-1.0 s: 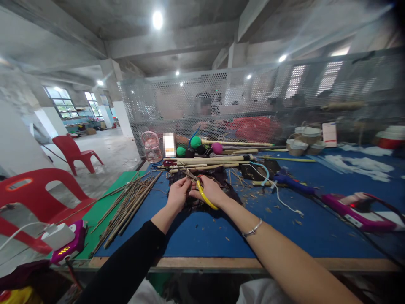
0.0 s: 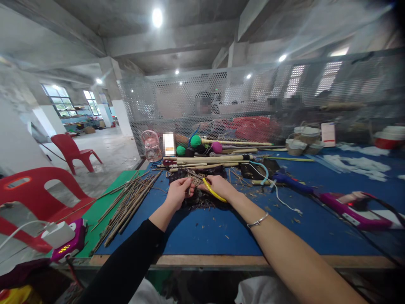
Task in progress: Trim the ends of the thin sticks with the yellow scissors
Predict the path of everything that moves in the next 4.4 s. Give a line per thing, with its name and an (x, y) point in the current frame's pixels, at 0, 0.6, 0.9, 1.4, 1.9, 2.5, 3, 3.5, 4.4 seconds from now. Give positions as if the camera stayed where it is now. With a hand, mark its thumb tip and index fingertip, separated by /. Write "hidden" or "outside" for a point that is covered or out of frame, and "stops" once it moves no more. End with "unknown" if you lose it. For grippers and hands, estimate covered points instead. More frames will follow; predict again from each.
left hand: (194, 178)/(194, 181) (194, 182)/(195, 188) (191, 183)/(194, 187) (188, 181)/(188, 190) (192, 179)/(193, 175) (197, 178)/(199, 178) (195, 181)/(197, 182) (195, 181)/(197, 187) (194, 183)/(195, 189)

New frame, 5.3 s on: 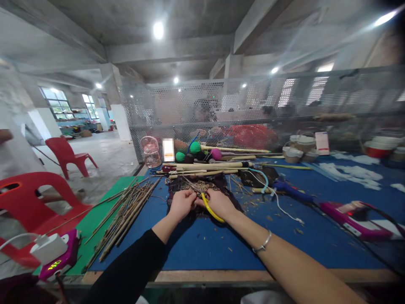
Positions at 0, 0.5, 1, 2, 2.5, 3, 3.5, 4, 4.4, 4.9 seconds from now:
left hand: (198, 194)/(197, 201) (196, 189)/(196, 192) (199, 192)/(200, 193) (199, 194)/(200, 198) (199, 193)/(199, 198) (196, 189)/(195, 189) (199, 191)/(198, 191) (195, 187)/(195, 188) (199, 189)/(199, 188) (197, 188)/(195, 189)

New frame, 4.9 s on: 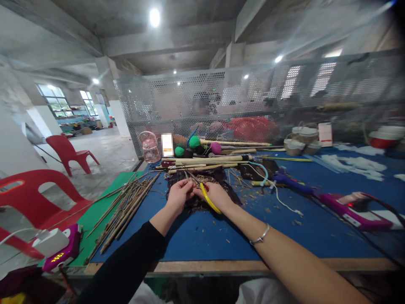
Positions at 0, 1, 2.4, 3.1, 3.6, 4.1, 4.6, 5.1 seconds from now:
left hand: (195, 182)/(194, 183) (195, 183)/(194, 181) (184, 177)/(191, 181) (197, 184)/(196, 185) stops

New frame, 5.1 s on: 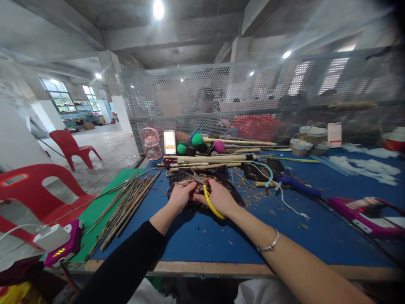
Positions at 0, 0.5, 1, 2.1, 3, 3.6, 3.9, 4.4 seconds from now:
right hand: (197, 197)/(205, 186) (197, 195)/(207, 193) (200, 193)/(210, 195) (199, 192)/(206, 194) (201, 190)/(208, 192) (199, 191)/(207, 194) (199, 193)/(207, 194) (198, 195)/(205, 185)

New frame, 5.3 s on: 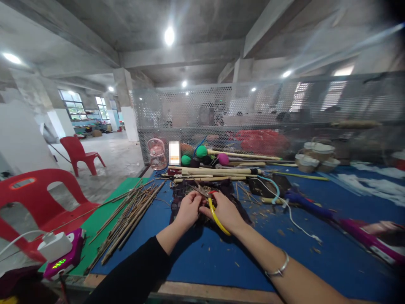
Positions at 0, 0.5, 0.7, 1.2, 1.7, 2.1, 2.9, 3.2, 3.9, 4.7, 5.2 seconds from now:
left hand: (203, 195)/(205, 198) (203, 196)/(205, 200) (201, 194)/(203, 200) (199, 192)/(200, 202) (200, 195)/(202, 198) (200, 197)/(203, 202) (195, 194)/(195, 201) (197, 192)/(198, 196) (197, 196)/(200, 197) (199, 194)/(204, 197) (197, 194)/(197, 204)
right hand: (203, 208)/(209, 199) (202, 209)/(210, 199) (201, 208)/(209, 201) (203, 205)/(211, 210) (201, 210)/(209, 199) (202, 212)/(209, 201) (203, 206)/(213, 209) (204, 204)/(214, 206) (203, 209)/(212, 209) (200, 211)/(209, 203) (201, 210)/(211, 210)

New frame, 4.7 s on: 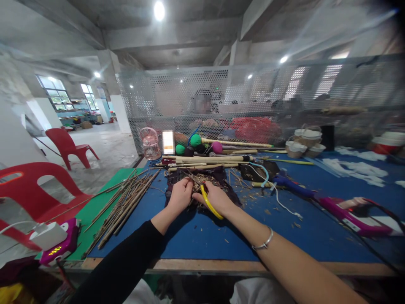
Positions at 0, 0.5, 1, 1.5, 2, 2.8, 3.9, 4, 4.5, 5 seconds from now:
yellow-handled scissors: (204, 193) (204, 194) (211, 188) (217, 185) (217, 186) (214, 186) (205, 191) stops
thin brown stick: (193, 179) (193, 180) (200, 174) (208, 166) (207, 166) (203, 169) (192, 178) stops
short twig piece: (193, 198) (193, 198) (193, 198) (194, 197) (188, 177) (193, 176) (196, 184) stops
left hand: (192, 180)/(197, 184) (190, 180)/(191, 190) (190, 182)/(187, 192) (197, 192)/(194, 194) (191, 178)/(191, 183) (191, 176)/(189, 176) (197, 182)/(196, 181) stops
right hand: (193, 196)/(202, 188) (194, 195)/(204, 196) (200, 187)/(209, 193) (207, 178)/(215, 189) (206, 180)/(214, 189) (204, 183)/(207, 189) (195, 197)/(203, 182) (195, 196)/(204, 182) (195, 197)/(204, 184) (196, 193)/(203, 192)

